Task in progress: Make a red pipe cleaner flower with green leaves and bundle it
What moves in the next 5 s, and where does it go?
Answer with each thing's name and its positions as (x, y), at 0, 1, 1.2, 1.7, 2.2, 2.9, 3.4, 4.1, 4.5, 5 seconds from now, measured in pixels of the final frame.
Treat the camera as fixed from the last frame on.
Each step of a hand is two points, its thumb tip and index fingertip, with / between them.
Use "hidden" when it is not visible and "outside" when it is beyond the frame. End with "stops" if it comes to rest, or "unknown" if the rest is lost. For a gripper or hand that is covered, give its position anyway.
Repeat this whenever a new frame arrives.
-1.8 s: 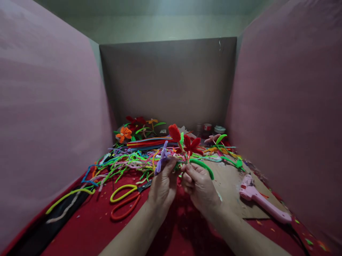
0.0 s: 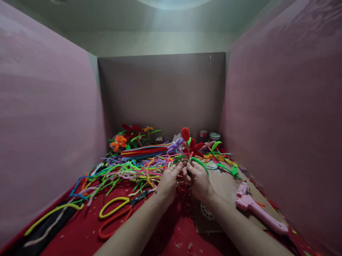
red and purple pipe cleaner flower bouquet: (185, 149) (177, 151) (172, 151) (180, 155) (177, 155) (177, 155) (179, 155) (179, 155) (175, 151) (173, 149)
left hand: (185, 163)/(187, 175) (183, 164)/(184, 168) (179, 165)/(179, 168) (179, 167)/(182, 169) (174, 169)/(175, 164) (181, 168)/(180, 176) (181, 169)/(182, 179) (182, 171)/(183, 170) (179, 166)/(180, 167) (176, 164)/(172, 159)
right hand: (186, 163)/(187, 169) (181, 170)/(177, 170) (183, 169)/(179, 167) (180, 161)/(181, 166) (178, 159)/(178, 160) (181, 157)/(182, 161) (181, 158)/(182, 163) (181, 156)/(184, 162) (181, 161)/(182, 159) (183, 171)/(180, 170)

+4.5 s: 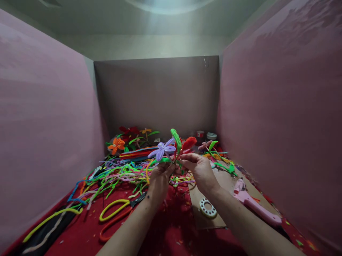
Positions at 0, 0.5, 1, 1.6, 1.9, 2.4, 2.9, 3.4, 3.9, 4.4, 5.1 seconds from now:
red and purple pipe cleaner flower bouquet: (173, 151) (171, 150) (171, 153) (183, 165) (181, 162) (182, 162) (182, 163) (182, 162) (177, 157) (171, 153) (172, 152)
left hand: (178, 165)/(179, 166) (175, 164)/(171, 159) (171, 164)/(169, 163) (177, 170)/(178, 175) (176, 167)/(177, 171) (177, 169)/(178, 172) (177, 169)/(177, 173) (178, 169)/(178, 172) (177, 168)/(175, 168) (179, 168)/(176, 164) (181, 169)/(184, 169)
right hand: (180, 161)/(181, 159) (181, 170)/(179, 169) (184, 175)/(179, 173) (194, 159)/(191, 154) (194, 160)/(191, 159) (192, 163)/(189, 162) (189, 168)/(186, 169) (204, 159)/(196, 154) (196, 164)/(190, 161) (179, 177)/(176, 175) (177, 177)/(177, 180)

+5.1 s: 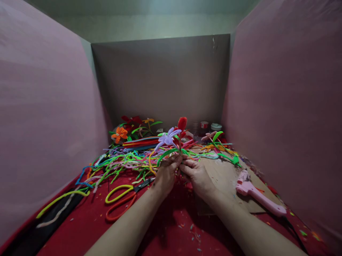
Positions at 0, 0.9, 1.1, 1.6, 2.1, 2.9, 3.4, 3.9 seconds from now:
red and purple pipe cleaner flower bouquet: (174, 141) (181, 145) (184, 143) (184, 143) (178, 139) (192, 147) (188, 147) (187, 149)
left hand: (184, 158)/(187, 158) (184, 159)/(184, 164) (183, 158)/(185, 165) (183, 158)/(185, 167) (180, 157)/(181, 161) (188, 164)/(188, 172) (188, 167)/(189, 170) (183, 165)/(186, 164)
right hand: (179, 165)/(179, 168) (177, 168)/(178, 174) (179, 167)/(181, 174) (178, 165)/(181, 174) (186, 162)/(185, 164) (192, 154)/(193, 157) (189, 156)/(190, 159) (193, 154)/(197, 149)

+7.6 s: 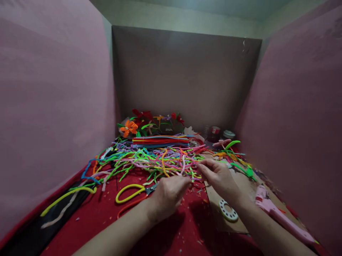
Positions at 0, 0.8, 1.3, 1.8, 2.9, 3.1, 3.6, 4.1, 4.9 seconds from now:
left hand: (185, 187)/(193, 186) (165, 161)/(164, 163) (184, 162)/(183, 163) (196, 173)/(197, 174) (182, 172)/(185, 167) (184, 169)/(188, 162) (185, 173)/(189, 172) (182, 174)/(184, 174) (183, 170)/(185, 169)
right hand: (198, 164)/(198, 171) (220, 166)/(216, 169) (221, 167)/(214, 166) (206, 174)/(201, 176) (161, 242)/(167, 237) (161, 242)/(167, 238) (162, 242)/(166, 238) (166, 240)/(170, 240) (192, 175)/(186, 179)

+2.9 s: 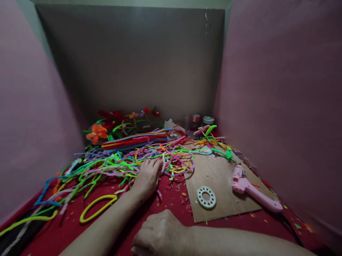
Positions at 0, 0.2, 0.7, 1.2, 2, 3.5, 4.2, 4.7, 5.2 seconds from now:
left hand: (160, 170)/(164, 164) (160, 168)/(164, 159) (162, 171)/(166, 169) (159, 172)/(163, 172) (158, 169)/(161, 167) (161, 173)/(162, 171) (161, 174)/(162, 171) (165, 176)/(168, 174) (141, 156)/(144, 154)
right hand: outside/(140, 248) (131, 255)/(141, 249) outside/(139, 249) (134, 254)/(141, 251) (161, 175)/(156, 180) (162, 145)/(162, 146) (162, 143)/(161, 143) (155, 159)/(153, 159) (157, 172)/(151, 174)

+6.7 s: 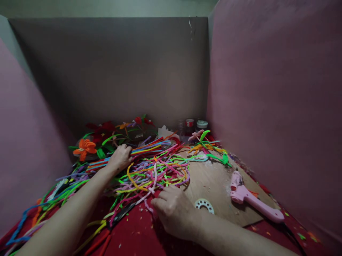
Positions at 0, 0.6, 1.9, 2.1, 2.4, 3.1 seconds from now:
left hand: (131, 156)/(132, 152) (130, 155)/(130, 149) (144, 146)/(142, 143) (146, 138)/(140, 132) (147, 127)/(139, 120) (142, 136)/(139, 134)

